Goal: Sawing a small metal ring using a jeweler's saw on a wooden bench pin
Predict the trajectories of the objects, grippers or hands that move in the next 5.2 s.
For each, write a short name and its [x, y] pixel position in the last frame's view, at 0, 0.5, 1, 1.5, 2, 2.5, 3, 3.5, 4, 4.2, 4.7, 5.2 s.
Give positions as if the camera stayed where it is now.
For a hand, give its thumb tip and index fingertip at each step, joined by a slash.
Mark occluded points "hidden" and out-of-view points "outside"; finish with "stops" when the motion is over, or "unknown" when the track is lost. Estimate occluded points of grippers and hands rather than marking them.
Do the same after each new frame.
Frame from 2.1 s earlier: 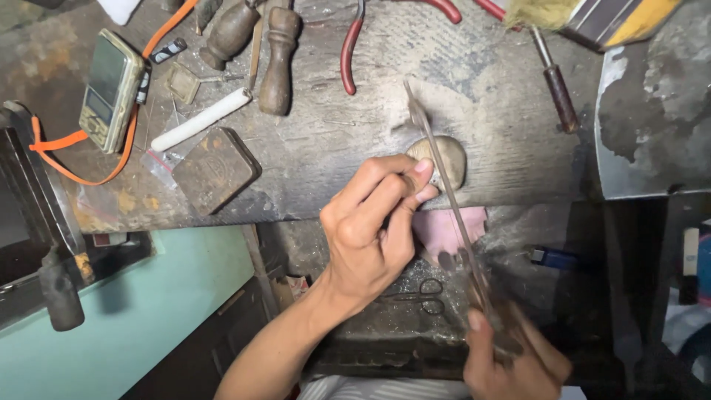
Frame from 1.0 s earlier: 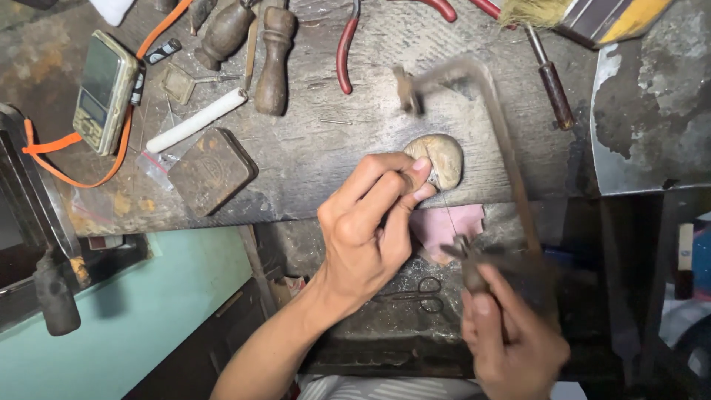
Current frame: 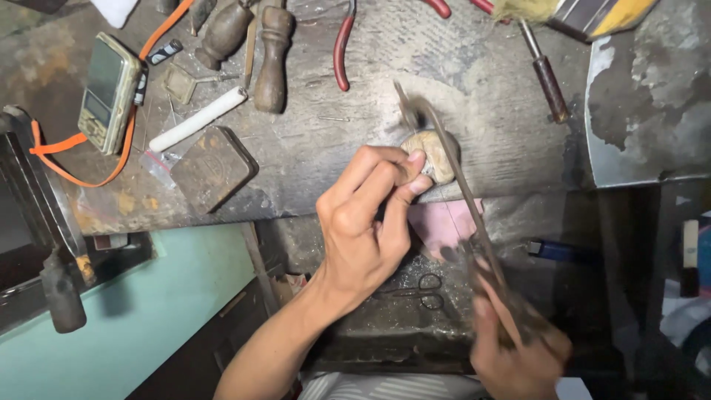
jeweler's saw: [475, 220] [472, 194] [473, 221] [583, 207] [563, 172] [550, 167] [551, 177] [567, 185] [555, 183] [538, 180] [450, 209] [429, 223]
small silver ring: [427, 171] [426, 167] [427, 170] [422, 175] [398, 230] [395, 226] [396, 226] [346, 179] stops
white wax candle: [198, 120] [198, 120] [198, 120] [198, 120] [198, 120] [198, 120] [198, 120] [198, 120] [212, 95] [209, 79] [342, 247] [343, 218]
left hand: [417, 170]/[416, 187] [416, 170]/[416, 187] [414, 171]/[413, 186] [417, 184]/[414, 176] [412, 235]/[407, 211] [405, 238]/[402, 210] [406, 235]/[400, 211] [308, 176]/[309, 155] [215, 110]/[195, 96] [179, 93]/[182, 92] [337, 263]/[360, 228] [329, 241]/[357, 220]
right hand: [481, 289]/[484, 278] [481, 275]/[483, 268] [480, 285]/[486, 268] [516, 299]/[520, 257] [446, 230]/[488, 189] [434, 230]/[472, 187] [437, 226]/[470, 193] [456, 259]/[517, 197] [460, 270]/[497, 225] [459, 269]/[486, 229] [435, 281]/[451, 255] [425, 287]/[432, 269]

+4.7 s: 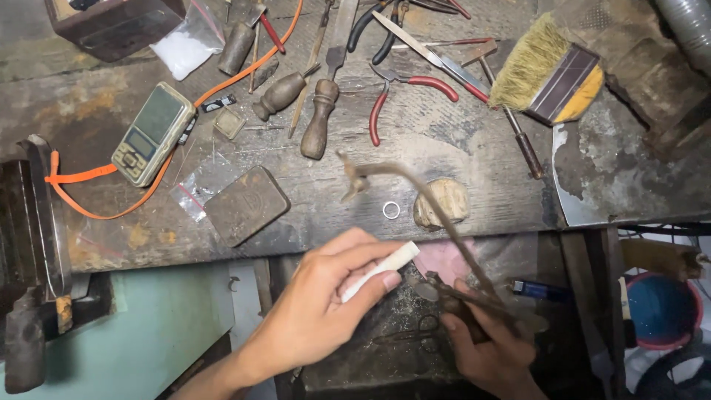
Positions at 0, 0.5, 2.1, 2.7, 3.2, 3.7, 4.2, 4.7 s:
jeweler's saw: [458, 247] [441, 259] [490, 232] [460, 222] [455, 223] [452, 220] [448, 224] [455, 233]
small silver ring: [391, 210] [391, 210] [442, 200] [445, 201] [443, 197] [445, 201] stops
white wax candle: [380, 272] [377, 248] [263, 157] stops
left hand: [394, 276]/[407, 249] [383, 259]/[399, 245] [438, 204]/[440, 192] [442, 205]/[441, 197] [443, 203]/[442, 190] [442, 203]/[440, 206] [442, 199]/[441, 202] [446, 199]/[440, 209]
right hand: [448, 312]/[462, 287] [440, 318]/[447, 299] [504, 311]/[495, 296] [478, 282]/[485, 260] [481, 279]/[483, 257] [482, 278]/[483, 257] [480, 281]/[481, 264] [486, 298]/[484, 280]

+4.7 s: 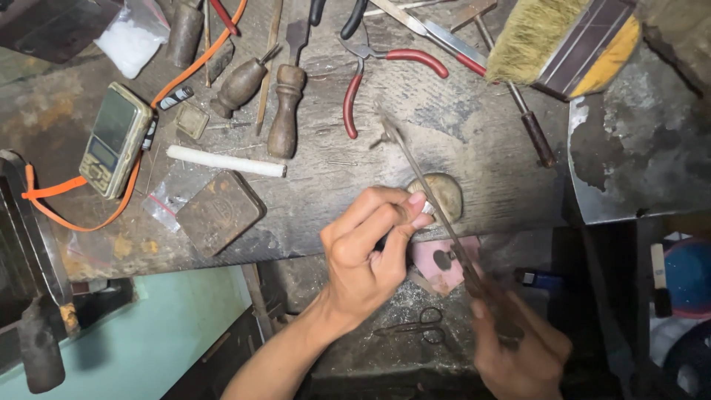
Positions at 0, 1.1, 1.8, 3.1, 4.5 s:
jeweler's saw: [448, 228] [473, 248] [475, 220] [469, 232] [473, 225]
left hand: [422, 207]/[417, 217] [415, 207]/[419, 216] [419, 211]/[420, 197] [414, 207]/[415, 227] [418, 215]/[417, 218]
right hand: [481, 302]/[481, 281] [502, 318]/[491, 298] [491, 307]/[492, 273] [488, 313]/[481, 307] [485, 305]/[484, 286]

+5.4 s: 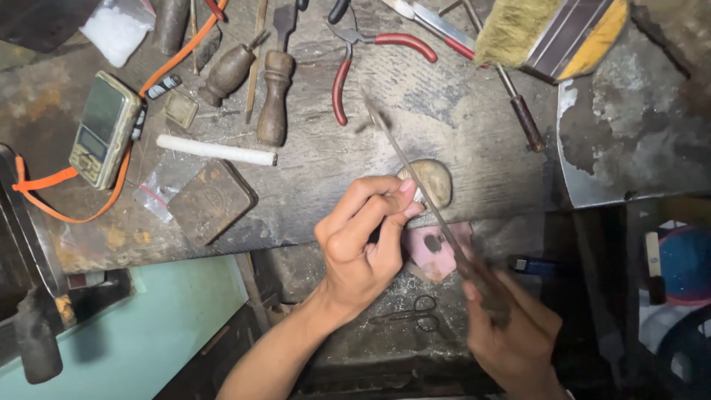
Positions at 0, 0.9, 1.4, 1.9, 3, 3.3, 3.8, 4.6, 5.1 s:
jeweler's saw: [434, 211] [462, 249] [447, 217] [460, 220] [433, 224] [451, 238] [450, 233] stops
left hand: [406, 199]/[413, 199] [406, 202]/[413, 203] [405, 201]/[413, 201] [411, 203]/[411, 191] [408, 204]/[405, 214] [407, 201]/[408, 211] [409, 201]/[412, 207] stops
right hand: [475, 289]/[472, 271] [500, 318]/[491, 293] [481, 291]/[488, 280] [485, 299]/[488, 286] [497, 301]/[482, 274] [500, 317]/[490, 284] [490, 293]/[487, 278] [487, 294]/[486, 280] [491, 299]/[488, 285]

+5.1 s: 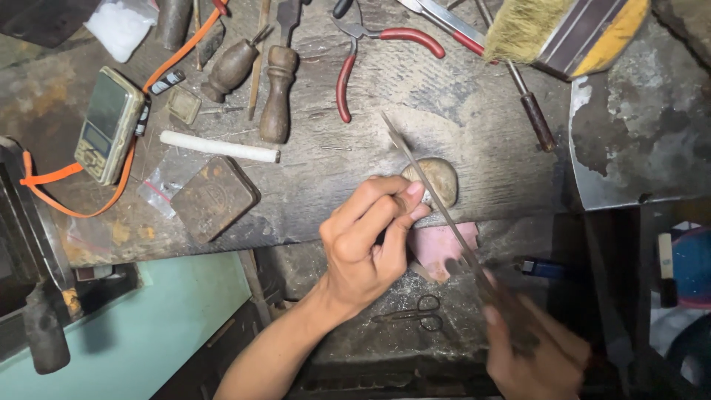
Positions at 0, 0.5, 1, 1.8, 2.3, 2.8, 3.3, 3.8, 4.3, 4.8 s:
jeweler's saw: [453, 228] [460, 222] [469, 229] [466, 227] [474, 226] [473, 235] [467, 226] [477, 239] [467, 218] [475, 236]
right hand: [494, 299]/[491, 285] [482, 302]/[489, 293] [503, 315]/[496, 292] [484, 306]/[481, 292] [492, 305]/[488, 286] [493, 320]/[495, 303] [491, 302]/[490, 292] [501, 306]/[496, 291] [496, 289]/[494, 274] [503, 300]/[505, 284]

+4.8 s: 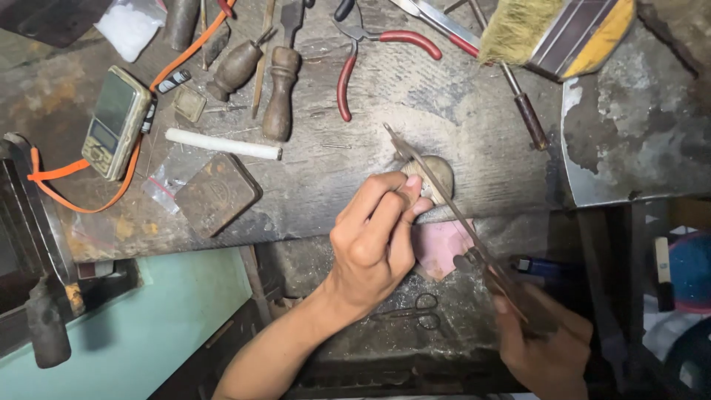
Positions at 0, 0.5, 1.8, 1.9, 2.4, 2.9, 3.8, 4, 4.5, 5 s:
jeweler's saw: [471, 231] [468, 224] [619, 180] [618, 180] [597, 206] [564, 210] [474, 234] [469, 233] [473, 229] [482, 224]
small silver ring: [424, 192] [424, 193] [364, 202] [362, 206] stops
white wax candle: [223, 143] [223, 143] [223, 143] [223, 143] [223, 143] [225, 146] [372, 286] [361, 275] [307, 160] [318, 149]
left hand: [416, 192]/[412, 200] [413, 195]/[412, 200] [360, 212]/[351, 199] [359, 221]/[350, 210] [263, 213]/[260, 196] [230, 186]/[240, 143] [387, 261]/[417, 251] [371, 247]/[404, 236] [304, 177]/[299, 152] [312, 167]/[307, 145]
right hand: [498, 293]/[500, 278] [493, 288]/[491, 269] [543, 269]/[553, 243] [540, 269]/[555, 241] [507, 272]/[532, 241] [494, 270]/[518, 244] [458, 297]/[469, 277] [455, 293]/[465, 275] [461, 289]/[473, 269] [465, 287]/[478, 265]

